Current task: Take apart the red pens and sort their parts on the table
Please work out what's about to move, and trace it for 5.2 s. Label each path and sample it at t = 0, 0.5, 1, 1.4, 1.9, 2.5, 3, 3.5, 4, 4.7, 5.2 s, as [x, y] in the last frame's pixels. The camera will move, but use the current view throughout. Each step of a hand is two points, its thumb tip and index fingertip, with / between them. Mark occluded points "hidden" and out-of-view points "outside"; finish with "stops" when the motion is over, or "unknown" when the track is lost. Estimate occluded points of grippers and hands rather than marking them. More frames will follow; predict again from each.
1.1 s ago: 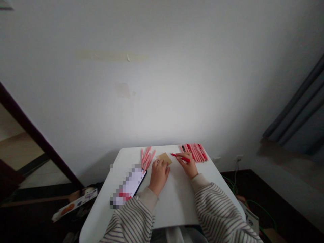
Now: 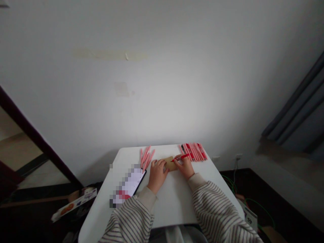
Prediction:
small brown paper square: [170, 164] [170, 164] [170, 164] [170, 164] [170, 164] [170, 164] [170, 164] [170, 164] [169, 164] [165, 154] [165, 153]
red pen: [181, 157] [180, 158] [180, 158] [180, 157] [181, 157] [183, 156] [185, 154] [185, 156] [185, 157] [179, 155] [174, 159]
left hand: [167, 169]/[167, 162] [167, 169]/[168, 163] [167, 168]/[168, 163] [168, 169]/[168, 163] [167, 169]/[168, 163] [168, 168]/[168, 163] [167, 169]/[167, 163] [166, 169]/[166, 164] [167, 169]/[166, 163] [162, 158]/[164, 156] [165, 158]/[165, 152]
right hand: [175, 160]/[174, 159] [174, 161]/[173, 161] [175, 161]/[174, 161] [175, 161]/[175, 161] [175, 160]/[175, 160] [176, 158]/[176, 157] [180, 155]/[179, 157] [197, 149]/[187, 157] [195, 148]/[187, 160] [177, 156]/[177, 152] [175, 159]/[172, 158]

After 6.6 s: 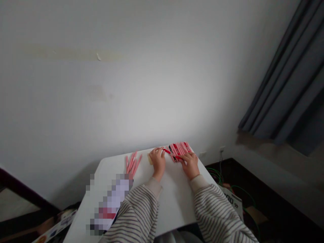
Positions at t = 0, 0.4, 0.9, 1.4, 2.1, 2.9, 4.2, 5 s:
red pen: [173, 155] [184, 151] stops
pink pen: [133, 168] [133, 168] [133, 168] [133, 168] [133, 168] [137, 167] [155, 164] [156, 164]
left hand: [164, 151]/[164, 147] [177, 150]/[175, 145] [181, 151]/[181, 147] [180, 151]/[181, 147] [173, 153]/[173, 150] [133, 172]/[133, 171] [149, 167]/[149, 167] [149, 168]/[149, 165]
right hand: [180, 159]/[177, 156] [189, 154]/[186, 151] [190, 154]/[189, 152] [188, 155]/[187, 153] [185, 155]/[184, 152] [157, 162]/[155, 161] [160, 163]/[158, 157] [162, 162]/[160, 161]

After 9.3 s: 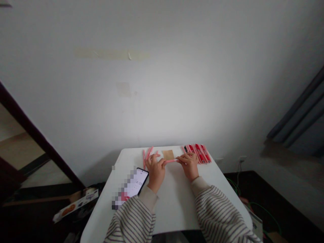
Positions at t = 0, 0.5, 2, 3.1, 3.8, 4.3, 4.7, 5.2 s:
pink pen: [169, 161] [169, 161] [169, 161] [169, 162] [166, 162] [163, 159] [158, 160] [158, 161]
white pen refill: hidden hidden hidden hidden [171, 160] [168, 155] [159, 156] [158, 155]
left hand: [165, 162]/[166, 163] [167, 162]/[165, 159] [167, 163]/[166, 161] [168, 163]/[167, 160] [164, 161]/[164, 163] [159, 161]/[159, 161] [157, 161]/[153, 160] [159, 164]/[155, 162]
right hand: [178, 159]/[176, 158] [178, 159]/[176, 158] [178, 159]/[176, 158] [178, 159]/[176, 159] [180, 158]/[177, 158] [184, 155]/[181, 155] stops

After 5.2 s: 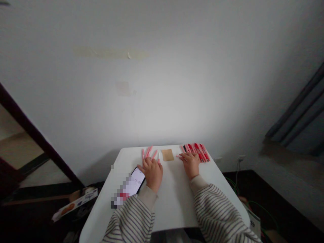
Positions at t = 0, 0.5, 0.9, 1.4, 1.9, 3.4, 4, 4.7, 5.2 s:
short pink pen tube: [179, 156] [179, 156] [171, 162] [170, 164] [170, 164] [172, 164] [172, 163] [173, 166] [173, 167]
left hand: [158, 163]/[155, 162] [159, 162]/[155, 161] [166, 165]/[165, 162] [168, 167]/[167, 165] [168, 166]/[168, 166] [165, 163]/[164, 162] [168, 167]/[167, 167] [166, 166]/[164, 165] [159, 162]/[159, 162]
right hand: [181, 155]/[180, 155] [181, 155]/[180, 155] [175, 162]/[173, 160] [174, 164]/[171, 162] [174, 164]/[172, 162] [174, 162]/[173, 161] [174, 162]/[173, 161] [173, 164]/[171, 162] [173, 165]/[172, 164]

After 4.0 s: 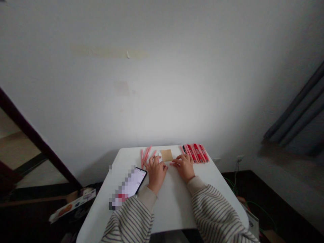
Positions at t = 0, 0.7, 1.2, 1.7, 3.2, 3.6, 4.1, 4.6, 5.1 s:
left hand: [167, 167]/[166, 168] [165, 167]/[163, 166] [158, 162]/[157, 163] [158, 162]/[157, 163] [158, 161]/[157, 164] [165, 162]/[163, 163] [164, 163]/[164, 162] [160, 161]/[160, 158] [158, 160]/[158, 160]
right hand: [172, 163]/[172, 162] [172, 165]/[170, 163] [172, 165]/[171, 164] [171, 167]/[167, 166] [176, 163]/[173, 160] [176, 160]/[172, 155] [176, 160]/[173, 159] stops

